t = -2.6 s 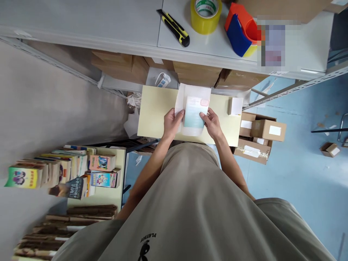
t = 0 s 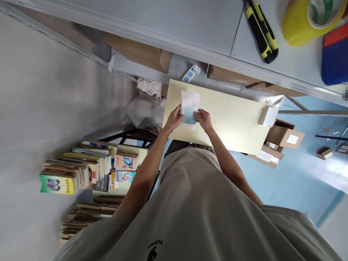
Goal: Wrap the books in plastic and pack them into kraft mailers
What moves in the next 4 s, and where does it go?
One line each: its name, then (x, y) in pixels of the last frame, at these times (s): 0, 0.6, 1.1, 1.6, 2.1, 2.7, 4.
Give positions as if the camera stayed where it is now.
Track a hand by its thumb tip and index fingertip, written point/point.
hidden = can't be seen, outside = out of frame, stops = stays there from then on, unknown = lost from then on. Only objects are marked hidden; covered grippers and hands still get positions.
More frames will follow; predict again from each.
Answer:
plastic-wrapped teal and white book: (190, 109) (180, 99) stops
small kraft cardboard box with white labels: (81, 255) (81, 255) (81, 255) (81, 255) (81, 255) outside (168, 208)
left hand: (186, 115)/(186, 106) (178, 104)/(176, 98) (162, 136)/(164, 132) (138, 216)/(142, 208) (118, 243)/(100, 250) (121, 243)/(113, 238) (136, 234)/(138, 200)
right hand: (191, 111)/(194, 112) (181, 106)/(186, 103) (176, 130)/(178, 125) (148, 199)/(153, 188) (118, 260)/(128, 238) outside/(119, 250) (201, 199)/(205, 184)

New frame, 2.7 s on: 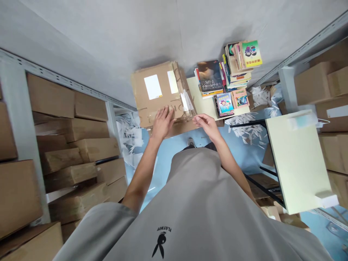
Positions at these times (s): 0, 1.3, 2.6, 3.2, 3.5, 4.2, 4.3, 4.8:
small kraft cardboard box with white labels: (158, 93) (316, 143) (338, 168) (335, 168) (336, 166) (333, 166) (334, 166) (340, 166)
left hand: (174, 119)/(174, 110) (301, 123)/(287, 115) (323, 149)/(307, 145) (311, 150)/(303, 145) (308, 154)/(307, 151) (311, 150)/(312, 149) (313, 150)/(312, 148) (318, 150)/(313, 147)
right hand: (196, 116)/(194, 119) (321, 167)/(315, 165) (344, 187)/(323, 177) (341, 183)/(325, 180) (333, 181)/(319, 177) (328, 176)/(323, 174) (332, 176)/(323, 174) (339, 177)/(325, 174)

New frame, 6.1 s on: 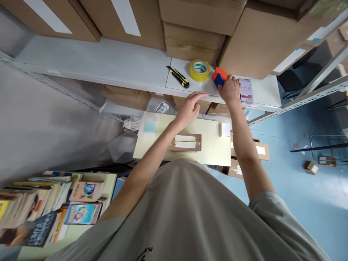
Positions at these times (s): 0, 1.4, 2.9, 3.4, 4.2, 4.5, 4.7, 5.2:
small kraft cardboard box with white labels: (185, 142) (163, 132) (176, 143) (180, 138) (184, 138) stops
blue and orange tape dispenser: (220, 78) (169, 143) (179, 141) (177, 145) (194, 142) (193, 142) (192, 143) (226, 137)
left hand: (196, 104)/(210, 95) (153, 130)/(158, 137) (174, 141)/(173, 141) (184, 148)/(182, 140) (183, 148)/(180, 138) (180, 142)/(179, 143) (178, 139)/(177, 146) (174, 142)/(171, 147)
right hand: (218, 82)/(225, 78) (161, 149)/(175, 148) (171, 143)/(184, 142) (168, 147)/(179, 144) (186, 144)/(198, 142) (188, 143)/(196, 141) (188, 143)/(193, 141) (222, 138)/(232, 139)

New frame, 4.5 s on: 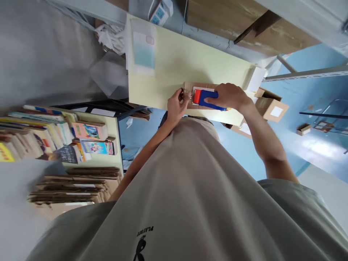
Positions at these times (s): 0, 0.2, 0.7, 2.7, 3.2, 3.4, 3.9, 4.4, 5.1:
small kraft cardboard box with white labels: (198, 90) (198, 90) (198, 90) (198, 90) (198, 90) (198, 90) (193, 84) (203, 89) (199, 86)
blue and orange tape dispenser: (208, 98) (206, 99) (254, 102) (220, 100) (222, 100) (221, 100) (218, 96) (229, 101) (225, 99)
left hand: (191, 94)/(187, 94) (189, 89)/(186, 98) (181, 91)/(177, 100) (173, 77)/(167, 85) (173, 78)/(169, 86) (173, 77)/(169, 85) (169, 76)/(169, 83) (182, 79)/(181, 88) (178, 75)/(179, 75)
right hand: (203, 100)/(213, 97) (202, 100)/(209, 96) (252, 102)/(264, 106) (222, 101)/(226, 101) (224, 102)/(228, 102) (223, 101)/(228, 101) (219, 98)/(224, 98) (230, 101)/(235, 101) (226, 99)/(230, 100)

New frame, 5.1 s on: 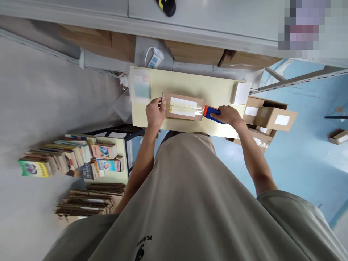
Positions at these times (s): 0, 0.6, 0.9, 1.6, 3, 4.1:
small kraft cardboard box with white labels: (184, 107) (194, 109) (196, 111) (187, 110) (181, 107) (180, 101)
blue and orange tape dispenser: (214, 114) (221, 116) (220, 117) (228, 115) (212, 2) (212, 2)
left hand: (163, 101)/(165, 101) (174, 102)/(176, 101) (197, 117)/(191, 96) (203, 119)/(211, 99) (167, 108)/(165, 111) unknown
right hand: (211, 115)/(217, 115) (221, 117)/(228, 117) (221, 117)/(228, 118) (222, 116)/(227, 117) (194, 105)/(196, 108) (203, 99)/(201, 100)

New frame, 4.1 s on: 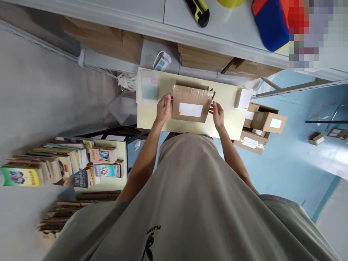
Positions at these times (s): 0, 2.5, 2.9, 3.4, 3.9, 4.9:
plastic-wrapped teal and white book: (149, 88) (139, 92) (192, 95) (195, 108) (192, 112) (187, 109)
small kraft cardboard box with white labels: (191, 104) (197, 109) (197, 109) (197, 109) (197, 109) (189, 112)
right hand: (214, 102)/(209, 103) (137, 98)/(149, 97) (193, 105)/(195, 91) (203, 111)/(197, 101) (197, 111)/(195, 112) (207, 114)/(203, 108)

